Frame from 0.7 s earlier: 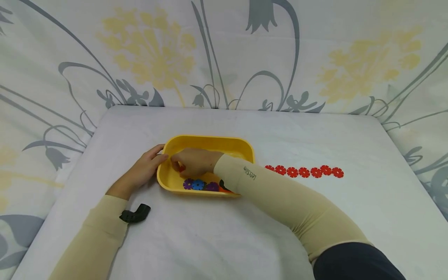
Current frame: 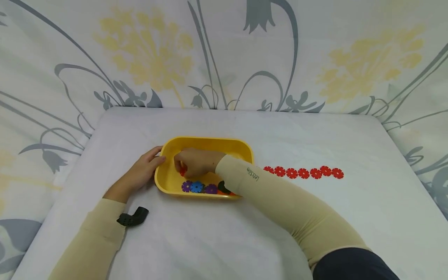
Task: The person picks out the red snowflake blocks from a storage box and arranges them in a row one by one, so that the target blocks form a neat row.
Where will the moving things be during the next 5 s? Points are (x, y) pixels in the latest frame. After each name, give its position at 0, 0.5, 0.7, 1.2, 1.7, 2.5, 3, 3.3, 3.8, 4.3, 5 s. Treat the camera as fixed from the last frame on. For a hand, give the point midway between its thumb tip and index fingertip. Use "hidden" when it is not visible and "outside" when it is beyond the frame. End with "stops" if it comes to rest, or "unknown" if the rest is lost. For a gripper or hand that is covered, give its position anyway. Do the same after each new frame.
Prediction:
red snowflake block: (183, 170) (183, 172) (183, 171) (224, 131) (321, 143) (347, 168) (350, 172) stops
right hand: (185, 175) (183, 175) (185, 174) (226, 136) (320, 145) (348, 169) (351, 171) (348, 165) (279, 145) (231, 154) (215, 152)

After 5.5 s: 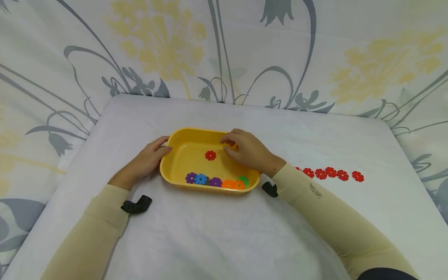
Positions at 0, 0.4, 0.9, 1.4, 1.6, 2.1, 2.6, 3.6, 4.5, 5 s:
red snowflake block: (211, 156) (211, 156) (211, 156) (211, 156) (211, 156) (213, 157) (221, 161) (221, 163) (271, 137) (355, 149)
right hand: (224, 148) (224, 152) (218, 159) (217, 162) (217, 161) (217, 162) (222, 164) (222, 164) (275, 141) (354, 148)

